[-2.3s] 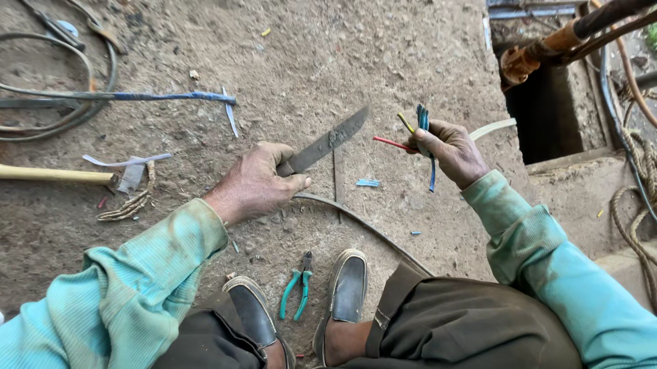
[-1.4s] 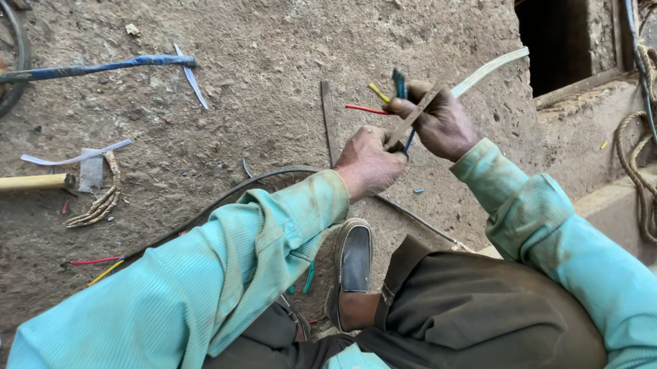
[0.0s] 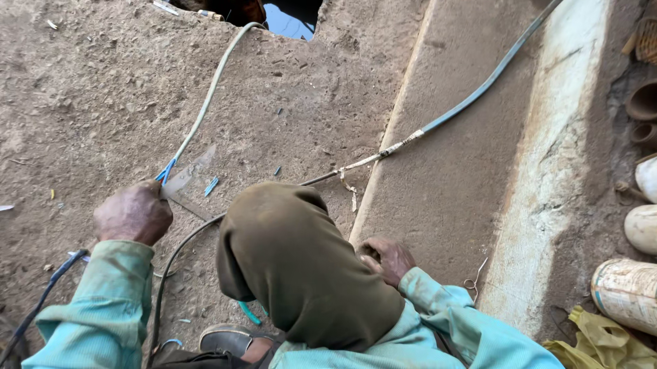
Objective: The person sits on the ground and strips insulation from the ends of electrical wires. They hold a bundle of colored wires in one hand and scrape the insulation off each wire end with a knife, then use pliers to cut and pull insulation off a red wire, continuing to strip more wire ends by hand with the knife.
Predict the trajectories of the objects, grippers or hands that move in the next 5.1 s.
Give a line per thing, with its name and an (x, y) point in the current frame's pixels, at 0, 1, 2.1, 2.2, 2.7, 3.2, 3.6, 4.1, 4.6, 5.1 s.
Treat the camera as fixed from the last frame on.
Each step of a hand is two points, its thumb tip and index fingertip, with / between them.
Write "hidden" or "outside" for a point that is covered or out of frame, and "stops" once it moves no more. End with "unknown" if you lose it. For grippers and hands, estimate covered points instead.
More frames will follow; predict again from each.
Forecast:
long metal knife: (188, 172) (191, 162) (230, 189) (233, 190) (187, 166) (166, 137) (12, 108) hidden hidden hidden
light blue cable with red, yellow and blue wire ends: (164, 175) (172, 169) (205, 175) (211, 179) (173, 168) (193, 161) (109, 61) (139, 59) (145, 58) (156, 66)
left hand: (160, 191)/(159, 200) (161, 192)/(163, 192) (199, 205)/(207, 202) (204, 206)/(211, 203) (172, 203)/(182, 193) (163, 171)/(164, 167) (58, 159)/(54, 171) (126, 290)/(129, 304) (196, 249)/(196, 256) (169, 202)/(167, 205)
right hand: (363, 258)/(364, 249) (432, 257)/(433, 237) unknown

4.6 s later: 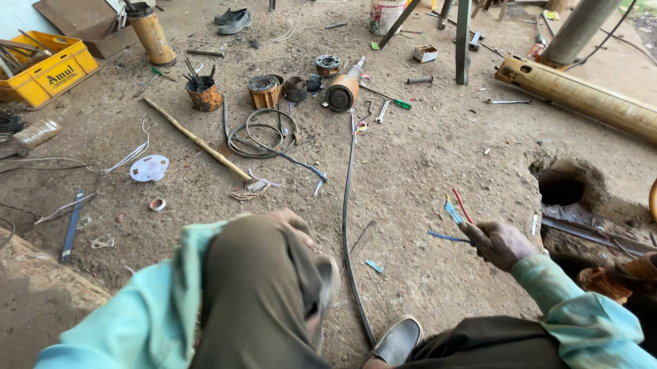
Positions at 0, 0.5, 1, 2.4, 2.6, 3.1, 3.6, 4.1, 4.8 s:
long metal knife: hidden hidden (430, 188) (509, 181) (501, 174) (461, 186) (489, 183) (508, 198) (515, 207)
light blue cable with red, yellow and blue wire ends: (464, 225) (462, 231) (473, 229) (531, 223) (521, 211) (520, 221) (529, 222) (528, 223) (535, 226)
left hand: (310, 265)/(305, 264) (350, 242)/(348, 240) (420, 208)/(419, 211) (494, 204)/(488, 213) (487, 196)/(479, 206) (441, 204)/(442, 209) (465, 195)/(465, 201) (483, 207)/(471, 221) (486, 212)/(466, 221)
right hand: (460, 225)/(470, 244) (461, 232)/(465, 240) (471, 228)/(470, 241) (506, 218)/(493, 225) (494, 210)/(484, 219) (490, 216)/(486, 218) (498, 216)/(492, 215) (495, 217)/(489, 221) (500, 222)/(500, 232)

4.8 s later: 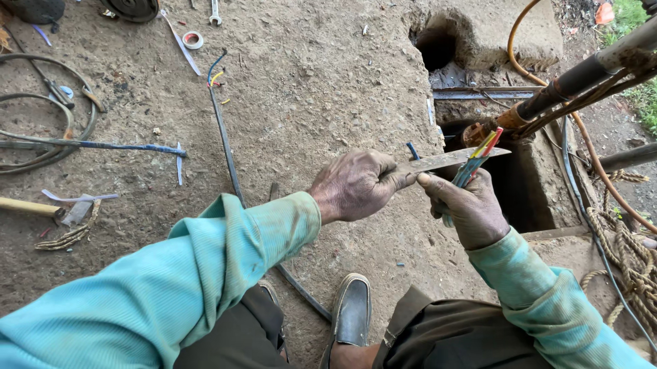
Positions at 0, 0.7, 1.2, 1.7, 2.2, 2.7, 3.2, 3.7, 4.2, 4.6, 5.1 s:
long metal knife: (443, 160) (422, 150) (434, 141) (444, 154) (412, 149) (444, 149) (443, 146) (441, 142) (440, 150) (423, 157) (434, 120)
light blue cable with red, yellow and blue wire ends: (466, 172) (472, 165) (471, 162) (465, 165) (469, 160) (461, 167) (500, 182) (461, 172) (458, 176) (471, 175) (472, 175)
left hand: (414, 178)/(389, 188) (398, 163)/(370, 161) (413, 161)/(397, 192) (415, 173)/(392, 172) (386, 161)/(357, 163) (409, 170)/(382, 183) (343, 111)/(351, 118) (403, 167)/(383, 177) (405, 174)/(387, 176) (384, 164)/(374, 168) (385, 146)/(364, 165)
right hand: (426, 176)/(428, 187) (427, 166)/(429, 169) (437, 165)/(425, 159) (429, 169)/(425, 175) (429, 166)/(422, 162) (428, 167)/(420, 169) (449, 168)/(440, 174) (424, 174)/(415, 169) (419, 176)/(408, 170) (432, 179)/(426, 183) (432, 175)/(420, 166)

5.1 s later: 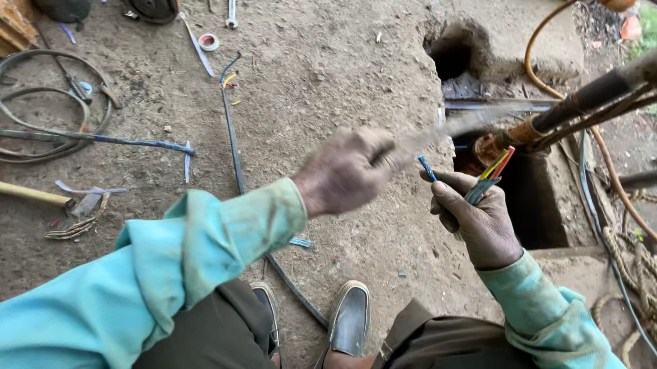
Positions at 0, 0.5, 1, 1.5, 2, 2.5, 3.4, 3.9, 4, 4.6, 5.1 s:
long metal knife: (441, 131) (460, 154) (439, 120) (455, 98) (487, 119) (476, 112) (453, 99) (423, 121) (439, 119) (444, 119) (418, 134)
light blue cable with red, yellow and blue wire ends: (479, 189) (480, 194) (480, 199) (478, 198) (483, 198) (489, 196) (486, 201) (468, 196) (457, 197) (419, 213) (435, 208)
left hand: (391, 155)/(369, 174) (409, 170)/(392, 184) (420, 180)/(417, 185) (431, 171)/(429, 177) (436, 172)/(427, 177) (439, 172)/(441, 177) (396, 133)/(398, 144) (398, 162)/(382, 170) (407, 169)/(392, 173) (417, 174)/(411, 181) (398, 185)/(391, 193)
right hand: (438, 187)/(426, 177) (439, 193)/(428, 187) (438, 192)/(436, 196) (440, 186)/(438, 187) (444, 189)/(441, 194) (447, 188)/(446, 194) (445, 198)/(444, 203) (428, 198)/(430, 204) (420, 199)/(422, 207) (391, 212)/(389, 220) (422, 196)/(399, 195)

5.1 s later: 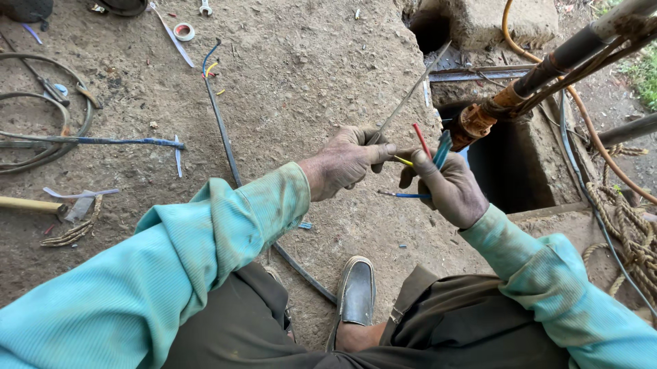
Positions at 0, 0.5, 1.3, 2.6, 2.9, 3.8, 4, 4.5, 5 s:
long metal knife: (409, 94) (414, 76) (439, 74) (428, 81) (407, 52) (451, 71) (458, 63) (481, 77) (473, 132)
light blue cable with red, yellow and blue wire ends: (432, 167) (450, 156) (456, 159) (431, 166) (424, 147) (464, 108) (466, 107) (479, 115) (462, 147)
left hand: (394, 149)/(387, 158) (403, 132)/(394, 146) (406, 120)/(398, 148) (419, 127)/(411, 139) (405, 102)/(395, 122) (442, 117)/(444, 144) (445, 114)/(445, 144) (452, 126)/(445, 153) (411, 152)/(405, 157)
right hand: (419, 155)/(395, 159) (433, 142)/(421, 162) (453, 140)/(434, 150) (418, 169)/(403, 154) (418, 157)/(409, 165) (477, 103)/(449, 125) (474, 101)/(452, 126) (448, 117)/(443, 125) (432, 152)/(435, 149)

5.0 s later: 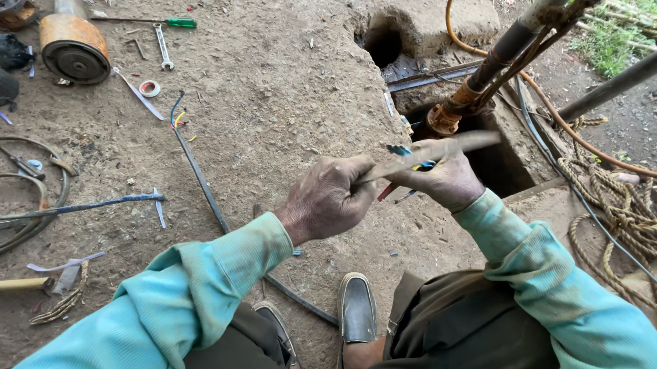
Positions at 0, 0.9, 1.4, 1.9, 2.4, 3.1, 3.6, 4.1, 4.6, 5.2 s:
long metal knife: (423, 156) (416, 152) (409, 136) (398, 128) (415, 163) (417, 185) (399, 179) (389, 183) (387, 196) (377, 205)
light blue cable with red, yellow and blue wire ends: (420, 166) (406, 169) (402, 163) (393, 162) (407, 176) (408, 194) (400, 194) (388, 195) (375, 198) (371, 197)
left hand: (371, 184)/(367, 187) (379, 196)/(380, 200) (387, 190)/(384, 201) (384, 180)/(388, 188) (377, 194)/(379, 195) (385, 204)/(369, 199) (359, 202)/(357, 202) (342, 205)/(341, 204) (333, 202)/(333, 196) (335, 186)/(320, 180)
right hand: (393, 176)/(396, 171) (402, 206)/(384, 162) (391, 196)/(379, 163) (394, 172)/(381, 173) (384, 190)/(387, 189) (389, 210)/(386, 207) (385, 212)/(391, 215) (384, 230)/(375, 207) (383, 205)/(366, 210) (382, 210)/(368, 207)

